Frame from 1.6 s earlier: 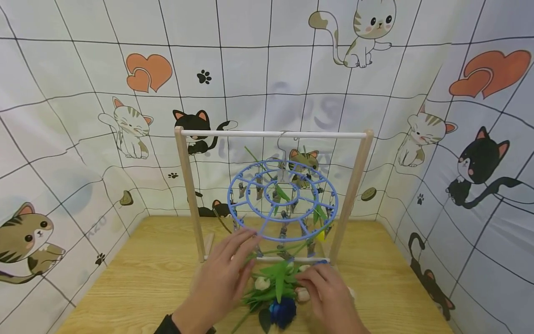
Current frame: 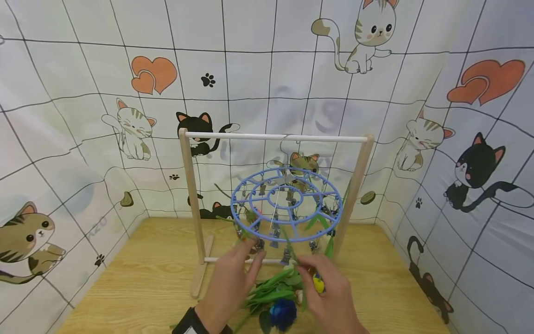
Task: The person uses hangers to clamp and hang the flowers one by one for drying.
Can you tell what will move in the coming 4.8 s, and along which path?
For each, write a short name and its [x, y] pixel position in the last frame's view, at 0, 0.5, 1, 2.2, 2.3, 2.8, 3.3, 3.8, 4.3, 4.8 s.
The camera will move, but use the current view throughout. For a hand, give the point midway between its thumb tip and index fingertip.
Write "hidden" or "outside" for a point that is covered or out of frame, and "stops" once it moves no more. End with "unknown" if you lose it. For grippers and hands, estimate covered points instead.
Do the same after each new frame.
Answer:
pale pink tulip: [297, 264] [284, 273] [280, 264] [270, 262] [270, 262] [270, 261] [267, 258] [267, 253] stops
left hand: [267, 247] [265, 246] [264, 250] [260, 255] [261, 254] [265, 253] [262, 248] [255, 248] [244, 264] [238, 285]
right hand: [300, 266] [294, 263] [290, 260] [279, 263] [279, 263] [278, 265] [279, 270] [287, 279] [287, 285] [287, 291]

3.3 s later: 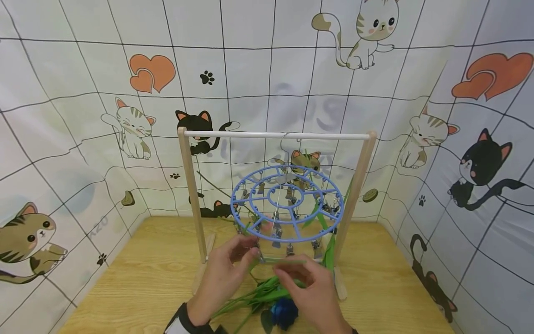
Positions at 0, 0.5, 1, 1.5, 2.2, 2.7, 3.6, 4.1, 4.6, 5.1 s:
left hand: [262, 247] [255, 247] [245, 264] [239, 284] [239, 303] [239, 301] [245, 296] [247, 295] [234, 270] [270, 267]
right hand: [280, 269] [288, 278] [288, 285] [288, 291] [283, 295] [282, 296] [265, 289] [261, 290] [266, 284] [273, 282]

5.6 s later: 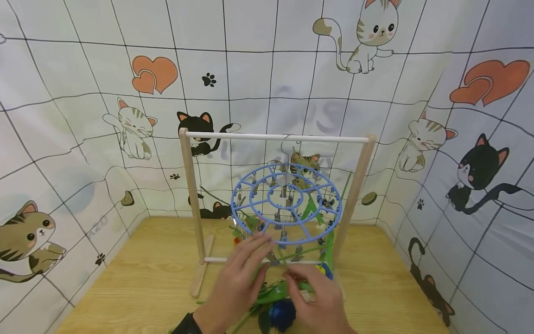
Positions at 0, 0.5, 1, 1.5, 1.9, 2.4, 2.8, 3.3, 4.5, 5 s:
cream white tulip: [289, 273] [302, 269] [298, 265] [287, 265] [283, 265] [280, 264] [278, 263] [277, 263] [271, 264] [271, 263]
left hand: [274, 255] [265, 252] [255, 253] [268, 268] [274, 255] [273, 252] [272, 253] stops
right hand: [290, 274] [307, 269] [305, 266] [297, 265] [296, 265] [294, 262] [293, 261] [289, 261] [284, 262] [283, 264]

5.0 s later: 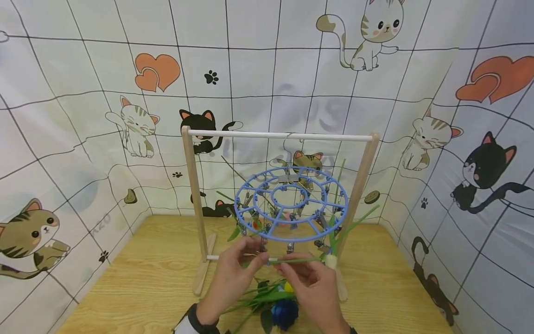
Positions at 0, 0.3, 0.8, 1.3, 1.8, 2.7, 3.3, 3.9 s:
cream white tulip: [274, 262] [271, 261] [263, 257] hidden hidden [262, 261] stops
blue rose: hidden [325, 271] [325, 271] [325, 271] [325, 271] [325, 271] [335, 285] [348, 305]
left hand: [271, 251] [268, 248] [259, 240] [251, 234] [246, 234] [246, 296] [245, 294] [249, 291]
right hand: [286, 263] [286, 267] [293, 274] [295, 284] [282, 296] [267, 293] [265, 289] [268, 293]

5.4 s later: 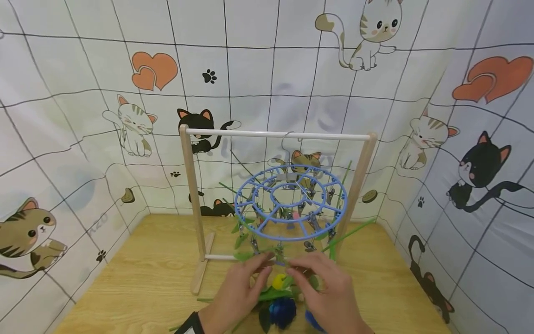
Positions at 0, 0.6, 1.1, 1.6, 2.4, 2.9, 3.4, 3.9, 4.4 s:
blue rose: [315, 319] [268, 315] [247, 315] [243, 305] [214, 278] [212, 280] hidden hidden hidden
left hand: [278, 262] [277, 252] [276, 246] [274, 250] [262, 250] [261, 250] [264, 248] [262, 245] [256, 239]
right hand: [290, 269] [298, 256] [294, 258] [288, 260] [280, 259] [278, 258] [278, 259] [280, 269] [283, 282]

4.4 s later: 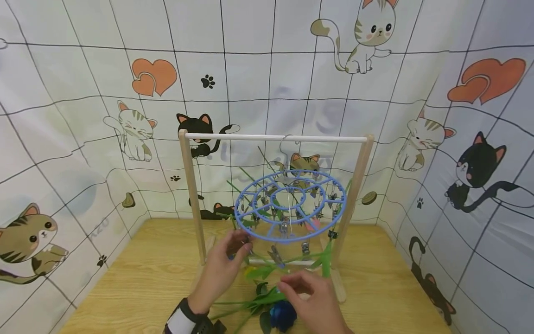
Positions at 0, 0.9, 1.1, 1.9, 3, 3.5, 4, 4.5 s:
pale peach tulip: hidden hidden hidden hidden [317, 294] [326, 301] [306, 288] [311, 291]
left hand: [255, 241] [244, 229] [243, 229] [239, 297] [249, 299] [256, 296] [243, 262] [249, 242]
right hand: [282, 284] [289, 300] [292, 298] [265, 300] [255, 297] [261, 298] [279, 290] [295, 282]

